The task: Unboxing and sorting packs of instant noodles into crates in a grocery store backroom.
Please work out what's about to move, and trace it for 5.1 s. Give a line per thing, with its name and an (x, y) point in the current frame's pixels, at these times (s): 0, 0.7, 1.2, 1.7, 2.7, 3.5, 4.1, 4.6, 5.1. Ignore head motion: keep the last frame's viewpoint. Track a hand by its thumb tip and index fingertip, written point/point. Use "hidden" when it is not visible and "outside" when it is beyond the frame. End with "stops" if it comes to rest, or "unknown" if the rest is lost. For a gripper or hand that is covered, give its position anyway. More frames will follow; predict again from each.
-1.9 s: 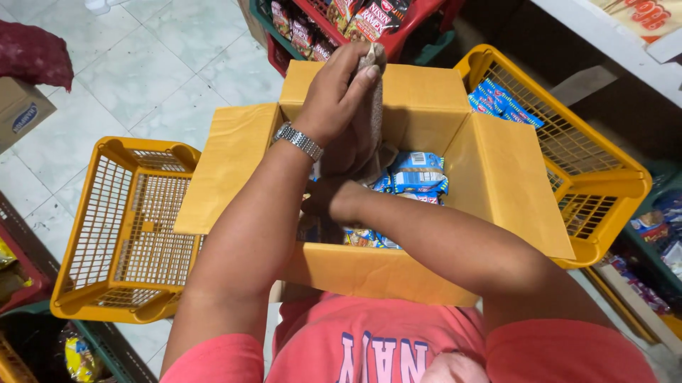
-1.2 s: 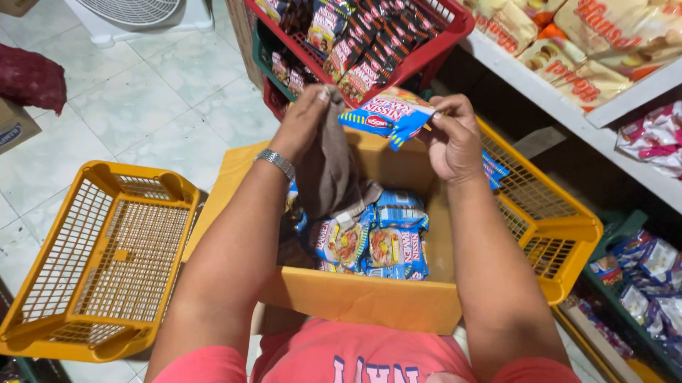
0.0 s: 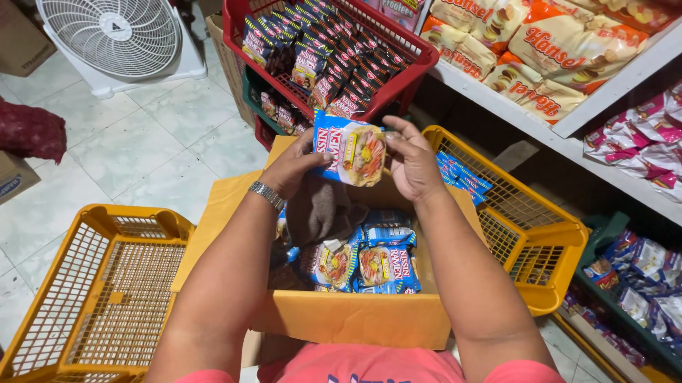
blue Nissin Ramen pack: (351, 150) (356, 155) (366, 185) (375, 171) (406, 148) (389, 147) (390, 147) (368, 179) (356, 169)
left hand: (328, 156)/(333, 132) (333, 162)/(335, 137) (349, 188)/(353, 167) (348, 169)/(351, 159) (346, 165)/(345, 154) (347, 166)/(345, 161) (337, 159)/(336, 153) (344, 160)/(342, 151) (335, 149)/(334, 143)
right hand: (390, 137)/(386, 120) (399, 144)/(398, 126) (366, 155)/(366, 155) (389, 140)/(389, 142) (431, 131)/(417, 125) (423, 126)/(419, 123) (427, 124)/(426, 121) (383, 144)/(382, 143) (361, 165)/(360, 142)

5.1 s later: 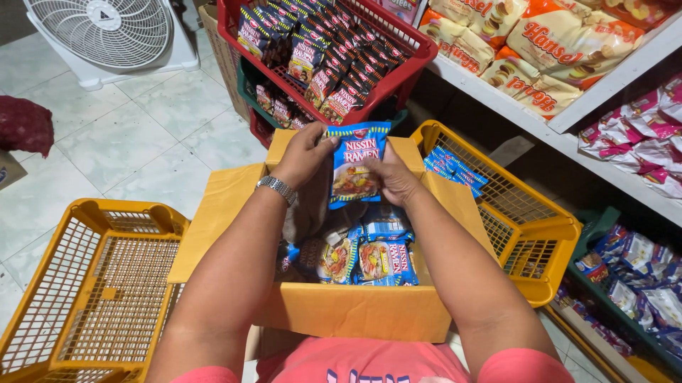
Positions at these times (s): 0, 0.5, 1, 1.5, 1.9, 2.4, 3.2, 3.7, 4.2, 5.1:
gray-brown cloth: (309, 202) (306, 194) (332, 211) (319, 196) (331, 225) (331, 211) (357, 190) (354, 191) (328, 190) (303, 176)
blue Nissin Ramen pack: (357, 163) (353, 157) (342, 138) (372, 134) (403, 97) (561, 196) (502, 211) (499, 212) (489, 189) (489, 189)
left hand: (336, 142)/(334, 136) (320, 130)/(313, 127) (364, 146)/(370, 135) (326, 130)/(326, 118) (367, 223)/(376, 203) (352, 248)/(374, 231) (374, 231)/(385, 221) (370, 228)/(382, 218) (367, 226)/(378, 215) (301, 126)/(308, 107)
right hand: (362, 158)/(362, 135) (356, 164)/(352, 140) (360, 144)/(345, 144) (380, 144)/(376, 119) (417, 113)/(422, 95) (556, 207)/(557, 200) (495, 221)/(505, 214) (499, 218)/(509, 214) (565, 132)/(563, 124) (363, 256)/(336, 244)

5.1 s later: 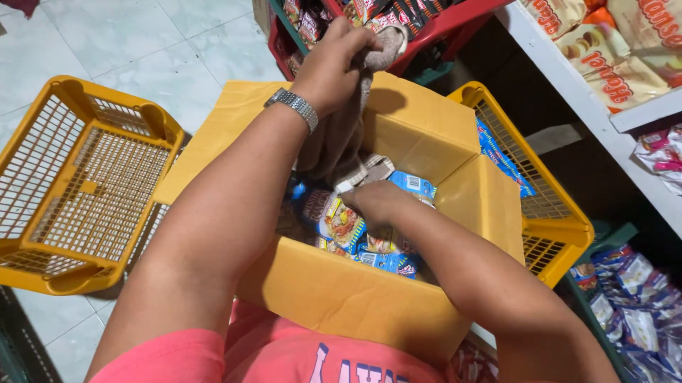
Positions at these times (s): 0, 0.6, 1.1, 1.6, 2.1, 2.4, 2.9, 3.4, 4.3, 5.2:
gray-brown cloth: (343, 128) (341, 122) (339, 122) (338, 125) (376, 162) (372, 165) (346, 146) (349, 141) (339, 138) (364, 167)
blue Nissin Ramen pack: (338, 220) (335, 213) (353, 175) (420, 130) (430, 134) (439, 116) (415, 102) (415, 87) (447, 111) (423, 136)
left hand: (357, 67)/(374, 46) (353, 75)/(373, 54) (352, 76)/(377, 54) (350, 74)/(369, 49) (416, 136)/(441, 98) (418, 137)/(442, 87) (390, 87)/(405, 51) (389, 72)/(402, 34) (376, 78)/(380, 48) (412, 110)/(408, 95)
right hand: (381, 231)/(355, 211) (368, 216)/(365, 217) (379, 156)/(382, 149) (458, 111)/(466, 105) (448, 116)/(463, 99) (453, 110)/(472, 88) (425, 128)/(428, 103) (436, 132)/(431, 131) (494, 113)/(492, 118) (411, 147)/(438, 124)

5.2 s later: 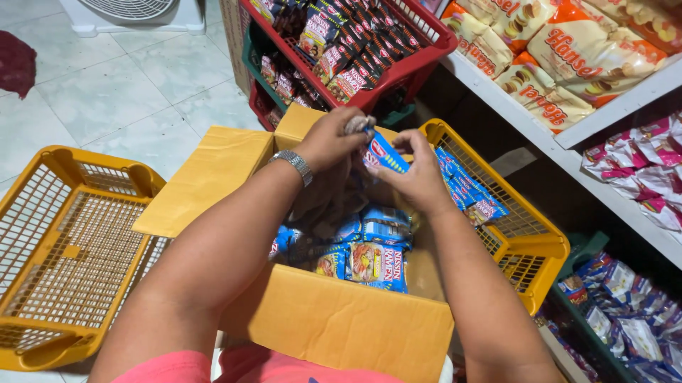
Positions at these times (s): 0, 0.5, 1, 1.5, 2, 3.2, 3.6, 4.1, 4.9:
gray-brown cloth: (336, 191) (328, 191) (328, 188) (325, 163) (382, 160) (337, 192) (346, 216) (345, 192) (320, 182)
blue Nissin Ramen pack: (382, 157) (393, 160) (391, 161) (403, 145) (410, 134) (418, 133) (483, 117) (519, 244) (509, 246)
left hand: (371, 137)/(365, 125) (377, 143)/(382, 120) (375, 133)/(377, 126) (350, 99)/(354, 86) (405, 182)/(420, 148) (372, 149)/(378, 134) (370, 207)/(386, 196) (355, 228)/(376, 221) (332, 221)/(344, 215)
right hand: (373, 167)/(392, 145) (423, 136)/(427, 133) (426, 135)/(430, 129) (408, 142)/(398, 135) (411, 138)/(386, 133) (422, 142)/(427, 119) (486, 133)/(497, 119) (519, 247)/(532, 243) (517, 249)/(531, 244)

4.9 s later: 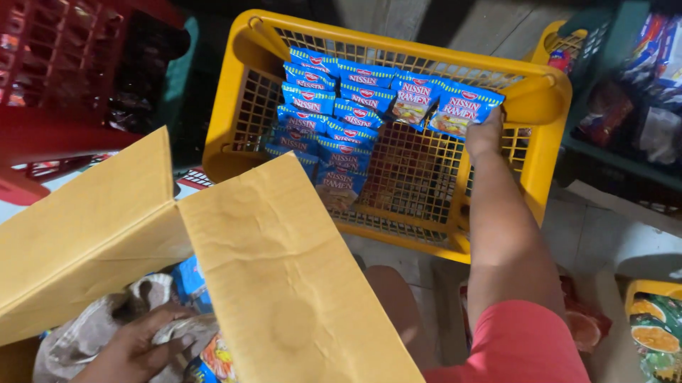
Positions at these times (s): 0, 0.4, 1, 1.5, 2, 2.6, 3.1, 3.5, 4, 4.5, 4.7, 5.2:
gray-brown cloth: (112, 330) (118, 325) outside outside outside outside outside outside outside outside outside outside
blue Nissin Ramen pack: (464, 111) (466, 111) (433, 165) (361, 287) stops
blue Nissin Ramen pack: (194, 283) (194, 283) (194, 283) (194, 283) (250, 322) (132, 312) (23, 266) (78, 272) (90, 272) (127, 336) (124, 301) (114, 320)
left hand: (181, 345)/(197, 314) (182, 342)/(199, 309) outside/(221, 360) outside outside outside outside outside outside outside outside outside
right hand: (469, 123)/(485, 101) (480, 111)/(496, 96) outside outside outside outside outside outside (29, 347)/(22, 337) outside outside outside

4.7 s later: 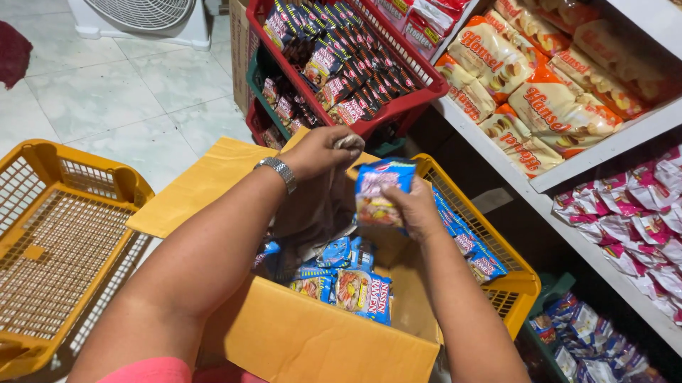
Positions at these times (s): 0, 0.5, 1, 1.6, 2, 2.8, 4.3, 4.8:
gray-brown cloth: (318, 202) (316, 210) (319, 209) (322, 195) (335, 198) (358, 175) (335, 205) (334, 202)
blue Nissin Ramen pack: (383, 195) (378, 197) (381, 205) (372, 183) (372, 169) (400, 174) (382, 143) (418, 160)
left hand: (357, 155)/(360, 150) (366, 170)/(368, 162) (365, 164)/(364, 162) (363, 148)/(368, 150) (372, 143)/(377, 143) (405, 205)/(420, 173) (363, 146)/(365, 123) (360, 151)/(360, 139)
right hand: (382, 188)/(384, 175) (382, 190)/(386, 171) (387, 199)/(379, 177) (391, 180)/(390, 165) (363, 196)/(412, 147) (403, 171)/(373, 165) (408, 173)/(402, 172) (435, 170)/(425, 159)

